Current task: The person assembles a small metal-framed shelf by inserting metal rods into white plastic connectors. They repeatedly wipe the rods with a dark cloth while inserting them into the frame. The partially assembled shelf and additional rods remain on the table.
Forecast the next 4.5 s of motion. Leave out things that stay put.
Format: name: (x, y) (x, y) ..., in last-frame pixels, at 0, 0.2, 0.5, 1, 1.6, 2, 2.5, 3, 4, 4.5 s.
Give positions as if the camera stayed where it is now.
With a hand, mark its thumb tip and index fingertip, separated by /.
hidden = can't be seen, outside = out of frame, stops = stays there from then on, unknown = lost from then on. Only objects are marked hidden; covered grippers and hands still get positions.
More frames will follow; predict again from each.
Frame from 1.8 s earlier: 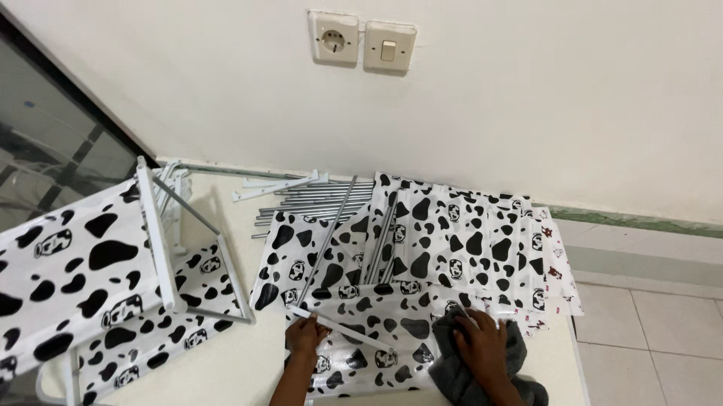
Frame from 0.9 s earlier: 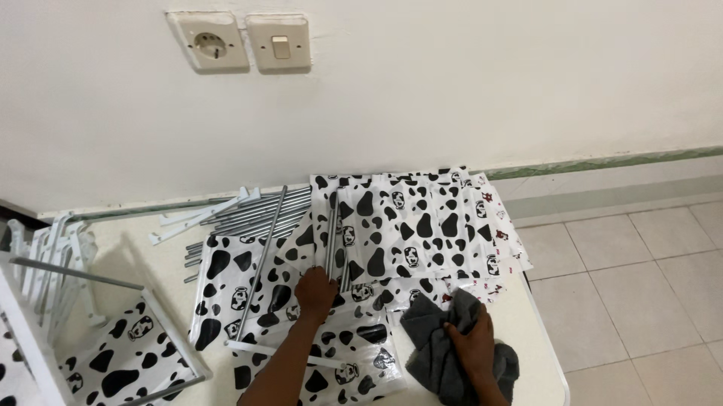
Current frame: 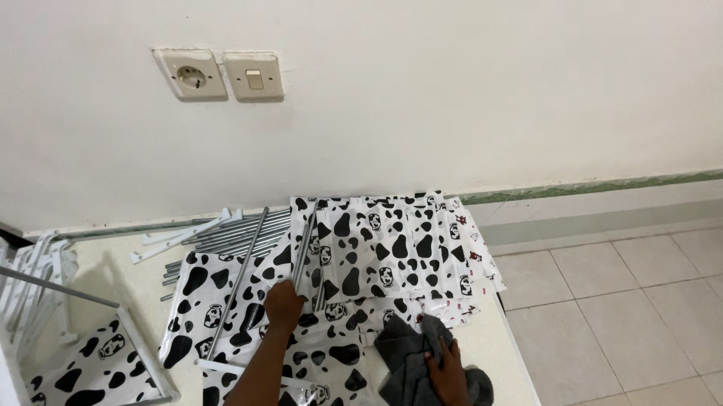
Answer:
dark gray cloth: (418, 363) (418, 361) (415, 345) (415, 315) (411, 373) (426, 379) (440, 390) (453, 356) (430, 336) (444, 384)
silver metal rod: (304, 250) (298, 247) (233, 233) (369, 292) (444, 292) (445, 279) (444, 309) (388, 329) (434, 288) (450, 278)
left hand: (302, 299)/(291, 296) (288, 283)/(280, 282) (238, 273)/(241, 267) (345, 356)/(339, 348) (374, 356)/(365, 336) (382, 362)/(377, 370) (351, 351)/(348, 373) (292, 375)/(296, 397) (353, 357)/(348, 346) (368, 359)/(365, 366)
right hand: (424, 349)/(441, 332) (435, 339)/(447, 331) (436, 324)/(442, 316) (421, 315)/(421, 282) (398, 350)/(380, 331) (399, 355)/(380, 333) (405, 344)/(384, 332) (464, 294)/(463, 268) (389, 358)/(365, 337) (404, 330)/(389, 318)

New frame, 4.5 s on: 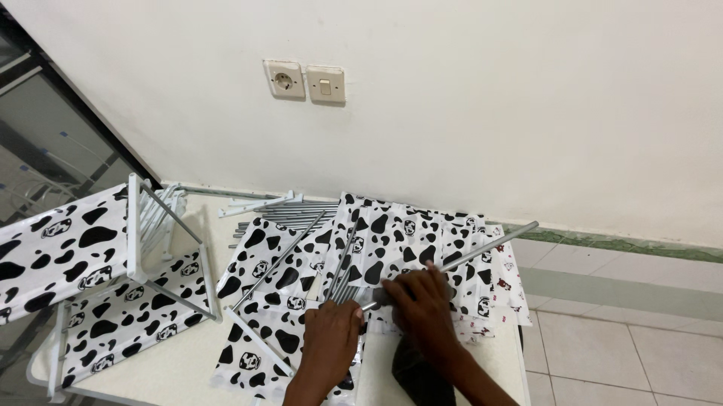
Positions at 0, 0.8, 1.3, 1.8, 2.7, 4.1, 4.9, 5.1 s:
dark gray cloth: (416, 352) (411, 317) (451, 316) (452, 328) (410, 330) (380, 349) (386, 344) (391, 339)
silver metal rod: (445, 268) (373, 278) (368, 263) (439, 291) (411, 276) (424, 292) (426, 270) (414, 277)
left hand: (359, 312)/(356, 321) (296, 300)/(296, 314) (297, 305)/(298, 321) (354, 315)/(350, 302) (331, 312)/(336, 305) (345, 308)/(348, 299) (340, 312)/(344, 316) (330, 307)/(333, 317)
right hand: (394, 300)/(383, 283) (455, 263)/(460, 228) (494, 247)/(486, 251) (387, 318)/(367, 294) (416, 287)/(412, 249) (375, 319)/(360, 291) (386, 294)/(371, 266) (400, 293)/(395, 260)

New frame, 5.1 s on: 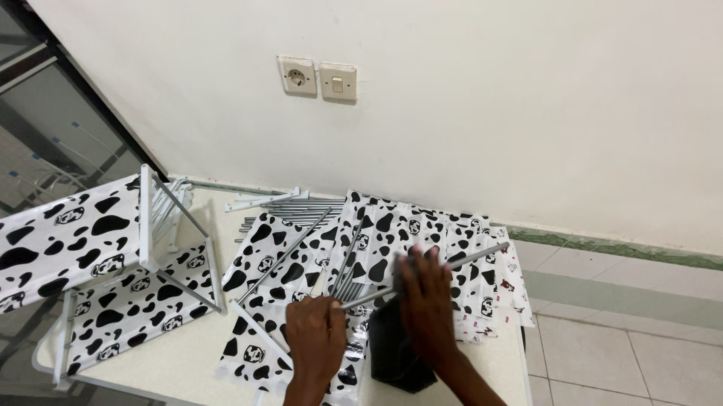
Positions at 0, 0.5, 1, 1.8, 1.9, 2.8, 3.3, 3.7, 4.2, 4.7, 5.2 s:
dark gray cloth: (395, 338) (406, 338) (431, 322) (388, 340) (392, 336) (388, 331) (395, 352) (412, 332) (444, 309) (351, 326) (334, 302)
silver metal rod: (420, 277) (397, 286) (373, 263) (411, 268) (413, 271) (427, 276) (443, 291) (414, 298) (374, 277) (401, 284) (387, 255)
left hand: (335, 304)/(338, 314) (307, 297)/(303, 311) (304, 306)/(304, 307) (333, 320)/(334, 314) (339, 318)/(344, 313) (350, 328)/(357, 314) (363, 328)/(369, 319) (342, 322)/(343, 320) (295, 322)/(297, 314) (323, 307)/(327, 292) (313, 297)/(312, 293)
right hand: (405, 293)/(402, 260) (425, 288)/(424, 255) (467, 270)/(474, 252) (403, 302)/(393, 284) (409, 298)/(400, 271) (408, 282)/(412, 269) (385, 304)/(380, 283) (424, 300)/(414, 277) (498, 274)/(496, 250) (354, 321)/(344, 288) (343, 291)/(321, 263)

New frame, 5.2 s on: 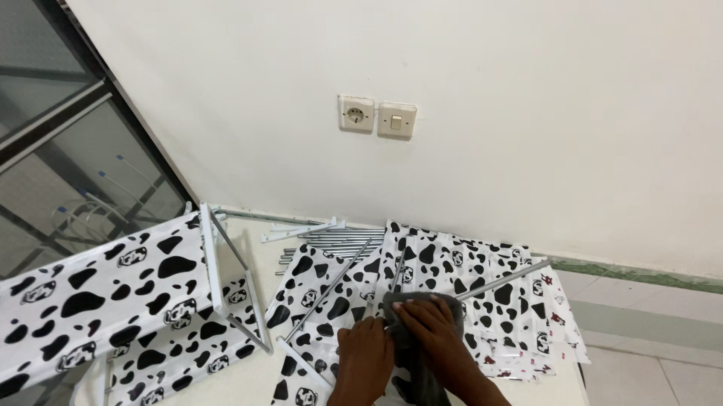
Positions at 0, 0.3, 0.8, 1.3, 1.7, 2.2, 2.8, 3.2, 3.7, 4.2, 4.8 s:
dark gray cloth: (415, 347) (392, 331) (411, 341) (435, 341) (433, 333) (392, 342) (425, 366) (449, 356) (423, 370) (418, 372) (413, 387)
silver metal rod: (462, 297) (449, 300) (447, 309) (400, 315) (398, 306) (424, 302) (439, 317) (422, 314) (477, 300) (459, 306) (468, 304)
left hand: (387, 340)/(383, 336) (373, 324)/(373, 308) (361, 317)/(354, 322) (318, 326)/(313, 330) (337, 332)/(335, 321) (355, 332)/(352, 322) (358, 332)/(358, 325) (348, 333)/(347, 323) (377, 344)/(377, 338) (380, 352)/(368, 361) (382, 351)/(378, 339)
right hand: (421, 335)/(400, 306) (398, 324)/(390, 298) (420, 326)/(404, 296) (478, 316)/(475, 283) (450, 309)/(454, 290) (416, 320)/(406, 282) (417, 326)/(396, 308) (448, 319)/(442, 299) (407, 332)/(396, 316) (410, 334)/(406, 319) (403, 342)/(393, 327)

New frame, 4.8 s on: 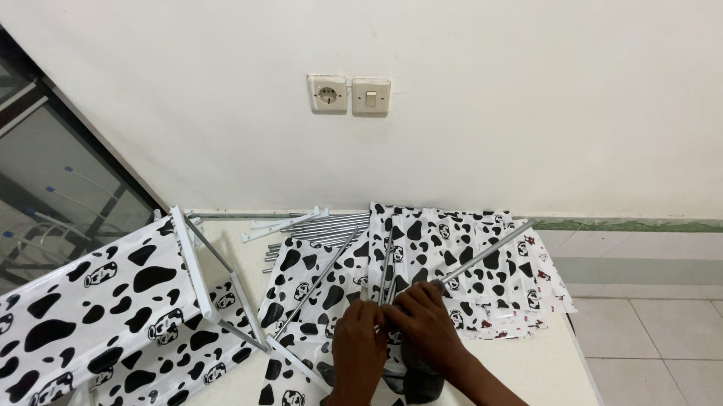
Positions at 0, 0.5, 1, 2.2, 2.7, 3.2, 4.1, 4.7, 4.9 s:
dark gray cloth: (416, 359) (419, 354) (470, 307) (488, 332) stops
white plastic connector bar: (303, 369) (303, 369) hidden (295, 360) (299, 360) (350, 379) outside outside outside
silver metal rod: (316, 284) (316, 284) (316, 284) (319, 281) (326, 289) (339, 214) (454, 245) (461, 247) (446, 253)
silver metal rod: (459, 271) (471, 274) (424, 294) (449, 292) (463, 280) (464, 252) (519, 260) (499, 271) (477, 278)
left hand: (381, 330)/(375, 318) (388, 329)/(383, 327) (320, 313)/(321, 348) (329, 337)/(311, 336) (311, 352)/(306, 348) (317, 351)/(326, 338) (377, 364)/(384, 344) (384, 358)/(383, 338) (370, 367)/(369, 347)
right hand: (401, 317)/(389, 305) (402, 321)/(388, 309) (458, 285)/(442, 266) (396, 310)/(394, 326) (397, 310)/(396, 315) (384, 300)/(379, 308) (421, 325)/(416, 330) (423, 317)/(415, 324) (420, 322)/(407, 318)

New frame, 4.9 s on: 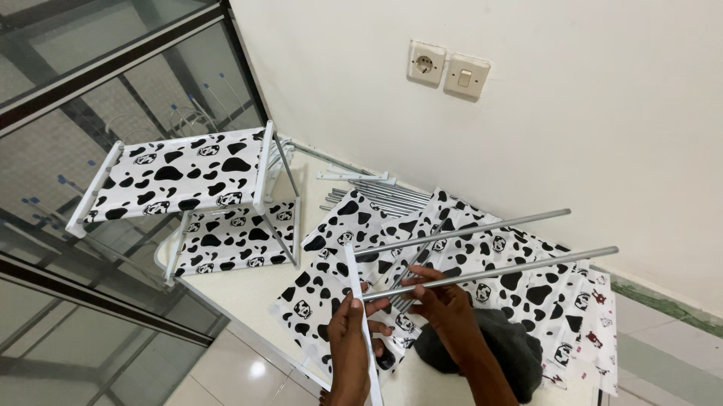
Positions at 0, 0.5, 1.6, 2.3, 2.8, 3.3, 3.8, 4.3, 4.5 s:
dark gray cloth: (497, 352) (497, 352) (497, 352) (497, 352) (497, 352) (497, 352) (497, 352) (489, 332) (486, 304)
white plastic connector bar: (364, 327) (366, 322) (341, 324) (309, 281) (323, 261) (322, 255) (330, 259) stops
silver metal rod: (463, 232) (466, 221) (434, 235) (378, 223) (366, 208) (370, 210) (378, 205) stops
silver metal rod: (489, 274) (496, 263) (451, 262) (389, 245) (378, 227) (379, 231) (385, 224) stops
silver metal rod: hidden hidden hidden hidden (424, 264) (441, 261) (496, 253) (488, 257) (531, 275)
left hand: (357, 298)/(367, 287) (366, 298)/(376, 291) (336, 306)/(352, 305) (306, 278)/(321, 278) (321, 260)/(328, 262) (334, 269)/(321, 258) (421, 289)/(428, 286) (430, 284)/(427, 282) (462, 290)/(458, 287)
right hand: (418, 288)/(410, 281) (427, 277)/(417, 278) (396, 283)/(392, 280) (406, 310)/(413, 303) (406, 281)/(420, 287) (429, 271)/(425, 285) (470, 290)/(469, 292) (541, 307)/(541, 297) (509, 298)/(516, 262)

